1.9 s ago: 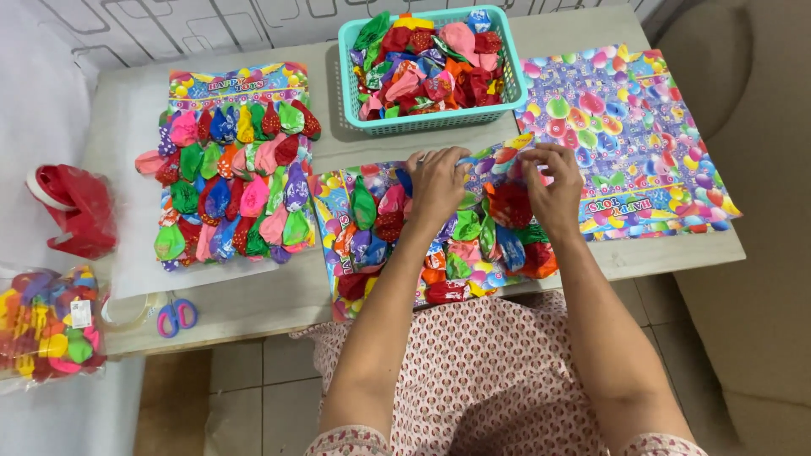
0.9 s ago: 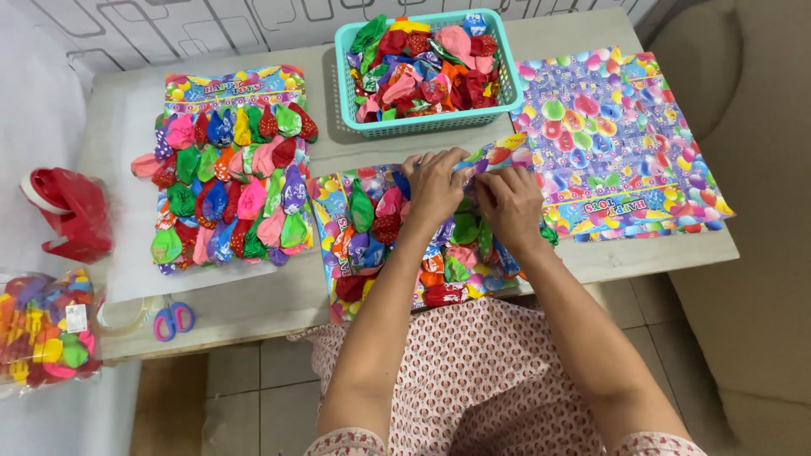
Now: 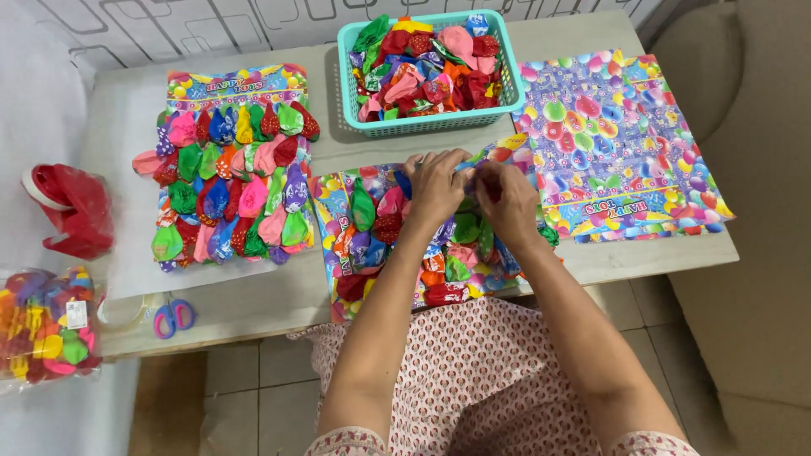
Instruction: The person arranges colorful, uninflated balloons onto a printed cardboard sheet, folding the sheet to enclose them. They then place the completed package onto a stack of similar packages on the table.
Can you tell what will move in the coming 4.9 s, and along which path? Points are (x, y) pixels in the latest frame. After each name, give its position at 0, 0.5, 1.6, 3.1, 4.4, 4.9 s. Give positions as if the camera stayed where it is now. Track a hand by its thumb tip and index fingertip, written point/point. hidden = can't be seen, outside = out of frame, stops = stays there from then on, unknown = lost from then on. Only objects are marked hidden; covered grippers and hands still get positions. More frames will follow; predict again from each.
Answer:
yellow dotted balloon: hidden hidden hidden (500, 86) (509, 161) (500, 158)
left hand: (474, 171)/(472, 164) (473, 168)/(471, 161) (453, 166)/(462, 143) (441, 167)/(442, 146) (447, 168)/(443, 149) (473, 162)/(474, 151)
right hand: (476, 179)/(480, 170) (484, 175)/(489, 167) (535, 168)/(549, 140) (507, 78)/(518, 77) (503, 161)/(503, 157) (497, 158)/(497, 152)

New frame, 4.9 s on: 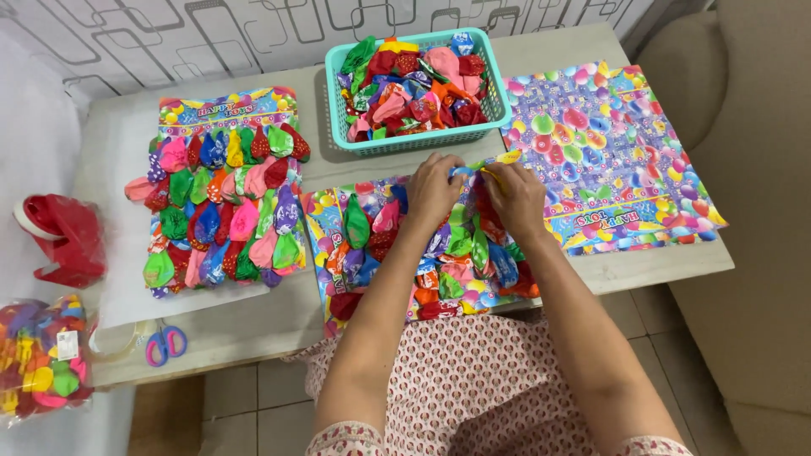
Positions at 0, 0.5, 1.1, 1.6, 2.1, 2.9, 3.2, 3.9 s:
printed card filled with balloons: (422, 244) (421, 245) (422, 247) (423, 245) (424, 248) (435, 245) (428, 239) (429, 212)
yellow dotted balloon: (489, 174) (491, 178) (492, 183) (491, 184) (491, 195) (491, 186) (490, 180) (509, 166)
left hand: (463, 178)/(464, 167) (466, 173)/(472, 166) (471, 174)/(478, 170) (467, 174)/(474, 169) (464, 173)/(478, 170) (360, 198)/(350, 174) (337, 239)/(331, 222) (330, 206)/(327, 194)
right hand: (487, 174)/(486, 168) (477, 178)/(477, 178) (484, 175)/(483, 171) (481, 175)/(487, 163) (480, 183)/(484, 169) (521, 192)/(519, 177) (511, 221)/(516, 204) (527, 207)/(529, 199)

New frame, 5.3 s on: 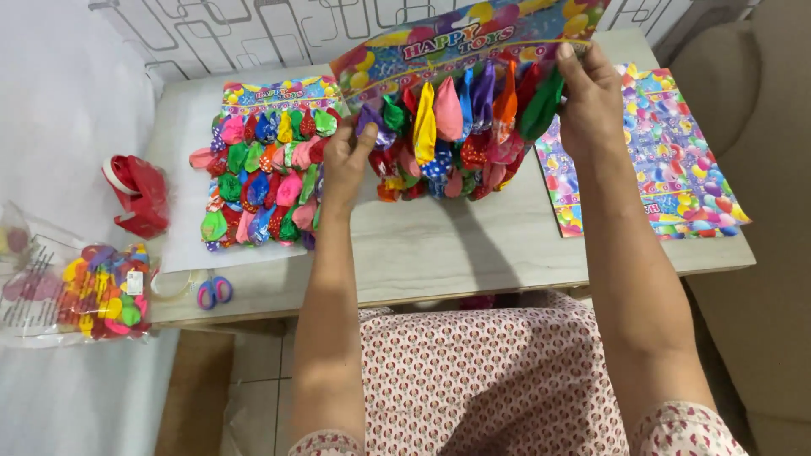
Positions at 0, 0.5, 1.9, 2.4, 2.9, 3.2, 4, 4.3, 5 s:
printed card filled with balloons: (459, 117) (448, 128) (427, 142) (441, 105) (448, 132) (449, 145) (451, 161) (451, 169) (451, 170)
yellow dotted balloon: hidden (521, 216) hidden hidden (529, 227) (515, 226) (510, 235) (508, 239) (514, 242)
left hand: (374, 127)/(376, 115) (357, 102)/(371, 100) (390, 137)/(393, 137) (384, 106)/(390, 94) (389, 114)/(381, 103) (386, 131)/(382, 125) (403, 248)/(404, 209) (410, 209)/(412, 197) (407, 168)/(411, 163)
right hand: (563, 49)/(554, 45) (547, 119)/(538, 114) (466, 143)/(470, 107) (521, 109)/(549, 83) (516, 103)/(524, 96) (501, 135)/(522, 102) (481, 249)/(477, 212) (483, 213)/(483, 201) (499, 161)/(485, 156)

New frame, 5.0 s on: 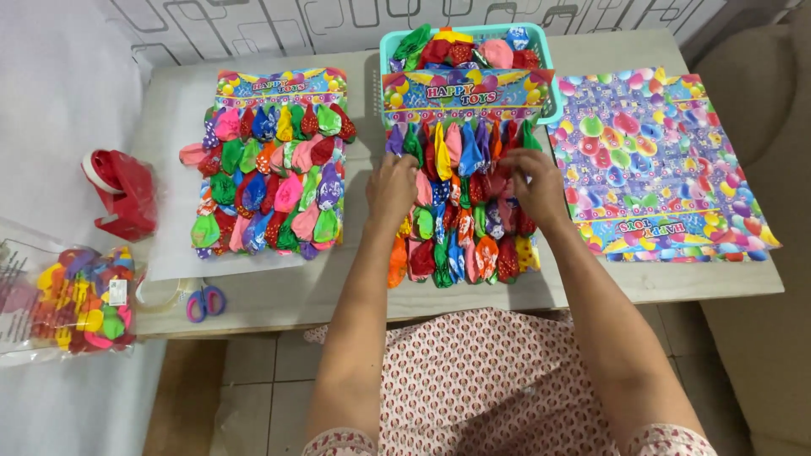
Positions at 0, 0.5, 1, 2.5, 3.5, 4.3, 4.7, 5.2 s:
printed card filled with balloons: (463, 177) (468, 190) (462, 184) (282, 126) (284, 165) (256, 165) (277, 168) (277, 168)
yellow dotted balloon: (525, 253) (524, 255) (527, 255) (361, 224) (342, 224) (329, 219) stops
left hand: (414, 171)/(418, 166) (442, 191)/(444, 185) (390, 165)/(376, 150) (193, 158)/(193, 148) (204, 171)/(188, 161) (290, 137)/(266, 109) (530, 165)/(528, 128) (591, 211)/(578, 178)
right hand: (512, 168)/(498, 163) (492, 193)/(491, 184) (524, 165)/(537, 145) (367, 138)/(361, 125) (336, 160)/(346, 144) (397, 165)/(403, 152) (612, 178)/(618, 168) (704, 223)/(729, 215)

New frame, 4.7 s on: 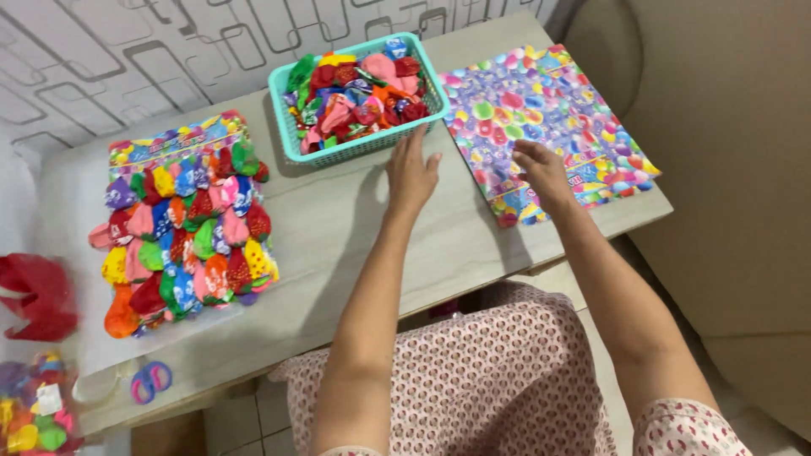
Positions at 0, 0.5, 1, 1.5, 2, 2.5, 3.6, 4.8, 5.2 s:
empty printed cardboard sheet: (540, 133) (552, 138) (537, 141) (544, 137) (558, 89) (501, 117) (437, 171) (409, 227) (404, 203)
left hand: (439, 156)/(426, 123) (507, 185)/(488, 158) (473, 189)/(472, 181) (487, 194)/(482, 183) (484, 171)/(455, 172) (402, 173)/(392, 150) (333, 191)/(322, 181) (312, 221)/(292, 199) (320, 225)/(308, 203)
right hand: (512, 152)/(516, 141) (608, 172)/(627, 160) (610, 175)/(612, 169) (613, 176)/(614, 170) (642, 134)/(646, 124) (578, 143)/(579, 133) (502, 189)/(503, 189) (506, 202)/(503, 189) (493, 177)/(492, 167)

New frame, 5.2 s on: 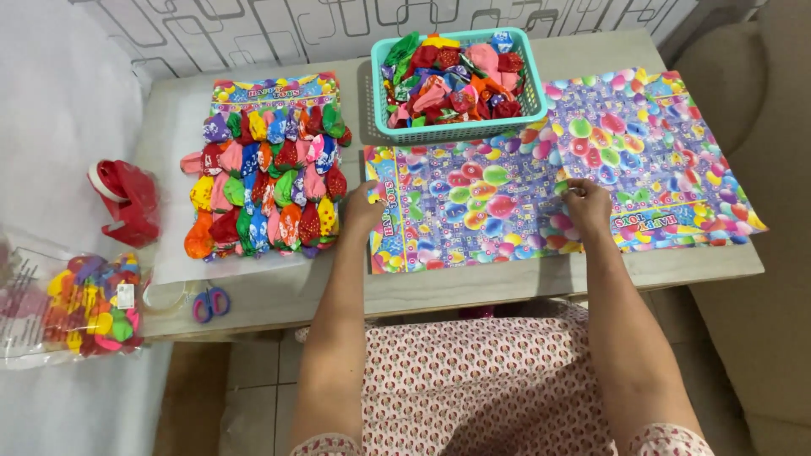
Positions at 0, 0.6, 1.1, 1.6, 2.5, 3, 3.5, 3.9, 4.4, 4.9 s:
plain red balloon: hidden hidden (461, 109) (452, 105) (444, 178) (457, 179) (451, 172) (454, 177) (449, 180) (453, 196)
left hand: (385, 207)/(377, 183) (388, 203)/(381, 175) (387, 181)/(383, 153) (402, 169)/(398, 150) (419, 187)/(421, 170) (418, 186)/(418, 175) (420, 182)/(414, 172) (418, 172)/(413, 180) (420, 178)/(418, 170) (424, 198)/(423, 190)
right hand: (563, 195)/(565, 185) (562, 189)/(570, 175) (459, 109)/(455, 105) (452, 106)/(448, 101) (468, 181)/(465, 169) (483, 160)/(481, 180) (474, 174)/(477, 161) (482, 163)/(482, 175) (479, 172)/(483, 165) (474, 186)/(480, 189)

